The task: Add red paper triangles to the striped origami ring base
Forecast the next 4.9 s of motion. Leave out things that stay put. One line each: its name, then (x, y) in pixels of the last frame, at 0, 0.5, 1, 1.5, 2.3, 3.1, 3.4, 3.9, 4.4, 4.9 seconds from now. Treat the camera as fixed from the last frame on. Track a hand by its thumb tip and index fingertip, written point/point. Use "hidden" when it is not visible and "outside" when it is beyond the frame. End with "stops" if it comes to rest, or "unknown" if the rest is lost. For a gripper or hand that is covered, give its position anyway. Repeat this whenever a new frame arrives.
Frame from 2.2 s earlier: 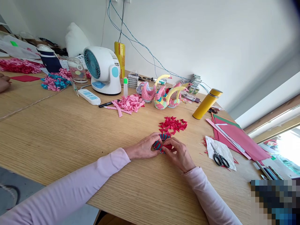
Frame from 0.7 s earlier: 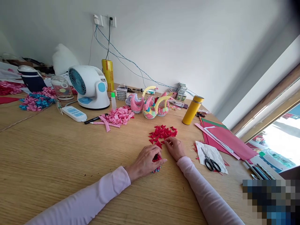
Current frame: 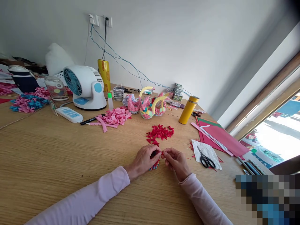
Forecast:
striped origami ring base: (155, 161) (155, 162) (155, 162) (155, 162) (154, 162) (155, 163) (155, 163) (152, 157) (149, 155) (147, 157)
red paper triangle: (162, 153) (160, 153) (163, 153) (164, 154) (164, 155) (162, 155) (163, 155) (159, 153) (146, 157) (148, 156)
left hand: (161, 154)/(161, 154) (160, 155)/(161, 155) (161, 155)/(161, 155) (162, 155)/(162, 154) (162, 155)/(162, 155) (160, 156)/(161, 156) (160, 156)/(161, 157) (161, 157)/(155, 140) (155, 168)/(149, 143) (151, 168)/(148, 148)
right hand: (163, 152)/(163, 153) (162, 151)/(162, 151) (164, 153)/(167, 151) (165, 154)/(166, 152) (167, 157)/(166, 153) (164, 156)/(165, 155) (164, 155)/(166, 154) (161, 152)/(160, 151) (147, 157)/(146, 155) (149, 157)/(148, 154)

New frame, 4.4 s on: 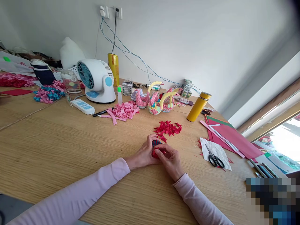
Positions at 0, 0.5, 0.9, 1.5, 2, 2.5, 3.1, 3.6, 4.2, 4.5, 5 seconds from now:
left hand: (163, 162)/(157, 137) (159, 161)/(156, 142) (155, 160)/(157, 152) (157, 157)/(156, 151) (153, 156)/(156, 152) (153, 156)/(157, 150) (152, 156)/(156, 150) (152, 156)/(156, 149) (152, 155)/(156, 150) (155, 157)/(156, 150) (157, 157)/(156, 151)

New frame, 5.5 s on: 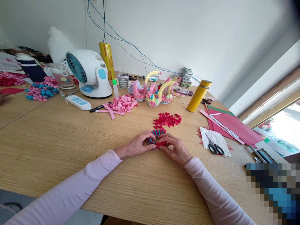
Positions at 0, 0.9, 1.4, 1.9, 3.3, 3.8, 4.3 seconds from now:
striped origami ring base: (158, 139) (157, 138) (159, 143) (160, 149) stops
red paper triangle: hidden hidden (182, 120) (181, 124) (167, 141) (166, 139) (171, 138)
left hand: (156, 147)/(156, 143) (162, 149)/(159, 127) (163, 146)/(166, 133) (165, 144)/(166, 142) (165, 143)/(165, 144) (162, 144)/(165, 145) (166, 143)/(167, 143)
right hand: (160, 147)/(157, 144) (160, 147)/(156, 145) (181, 121)/(181, 120) (181, 121)/(180, 123) (169, 139)/(168, 140) (167, 139)/(165, 139) (173, 137)/(174, 137)

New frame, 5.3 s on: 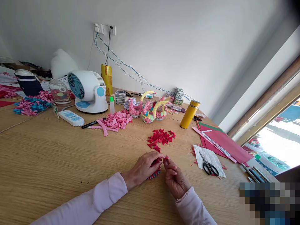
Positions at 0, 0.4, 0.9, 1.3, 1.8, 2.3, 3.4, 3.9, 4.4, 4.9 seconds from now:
striped origami ring base: (155, 169) (155, 169) (155, 169) (155, 169) (155, 168) (155, 169) (155, 164) (149, 164) stops
red paper triangle: (166, 157) (167, 157) (166, 158) (164, 161) (163, 161) (163, 162) (160, 159) (153, 164) (153, 165) (152, 167)
left hand: (160, 162)/(165, 158) (161, 162)/(165, 159) (160, 162)/(164, 159) (160, 162)/(162, 161) (160, 161)/(161, 161) (160, 162)/(161, 161) (164, 174)/(157, 147) (153, 176)/(152, 165) (152, 176)/(151, 168) (152, 175)/(151, 168)
right hand: (167, 161)/(168, 157) (168, 161)/(169, 156) (168, 162)/(168, 158) (164, 161)/(167, 160) (164, 162)/(167, 161) (165, 163)/(167, 161) (164, 158)/(164, 156) (154, 165)/(154, 163) (153, 166)/(153, 165) (153, 168)/(152, 166)

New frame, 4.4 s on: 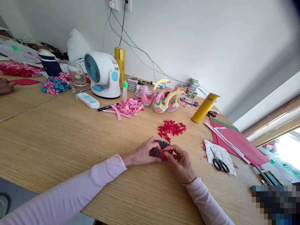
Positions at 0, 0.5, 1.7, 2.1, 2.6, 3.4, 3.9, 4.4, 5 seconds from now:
striped origami ring base: (160, 151) (160, 151) (161, 152) (161, 152) (161, 153) (163, 155) (163, 153) (164, 155) (164, 158)
red paper triangle: (168, 139) (168, 139) (168, 139) (168, 139) (168, 139) (168, 139) (168, 137) (173, 150) (173, 150)
left hand: (162, 161)/(162, 155) (162, 161)/(162, 155) (162, 163)/(160, 148) (162, 163)/(161, 146) (162, 163)/(161, 147) (167, 156)/(168, 146) (170, 155)/(168, 152) (172, 151)/(171, 148) (171, 150)/(169, 155)
right hand: (165, 153)/(164, 152) (164, 154)/(163, 153) (163, 157)/(161, 153) (162, 157)/(161, 149) (162, 158)/(161, 149) (172, 149)/(172, 142) (169, 140)/(171, 142) (176, 153)/(173, 150) (176, 152)/(172, 148)

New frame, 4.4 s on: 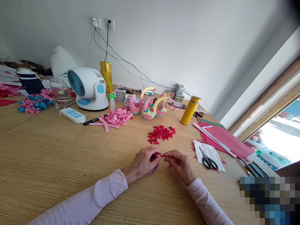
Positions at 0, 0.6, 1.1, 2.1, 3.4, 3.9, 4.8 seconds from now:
striped origami ring base: (154, 162) (155, 165) (153, 165) (154, 164) (153, 163) (153, 163) (148, 161)
red paper triangle: (162, 156) (161, 156) (159, 153) (164, 154) (162, 157) (161, 157) (153, 157)
left hand: (162, 157)/(161, 154) (160, 157)/(159, 161) (158, 154)/(159, 158) (160, 158)/(163, 154) (160, 156)/(160, 156) (159, 157)/(159, 158) (152, 173)/(147, 152)
right hand: (165, 158)/(163, 156) (165, 157)/(161, 154) (161, 156)/(159, 152) (167, 156)/(167, 152) (165, 157)/(165, 155) (162, 156)/(165, 156) (154, 157)/(154, 154)

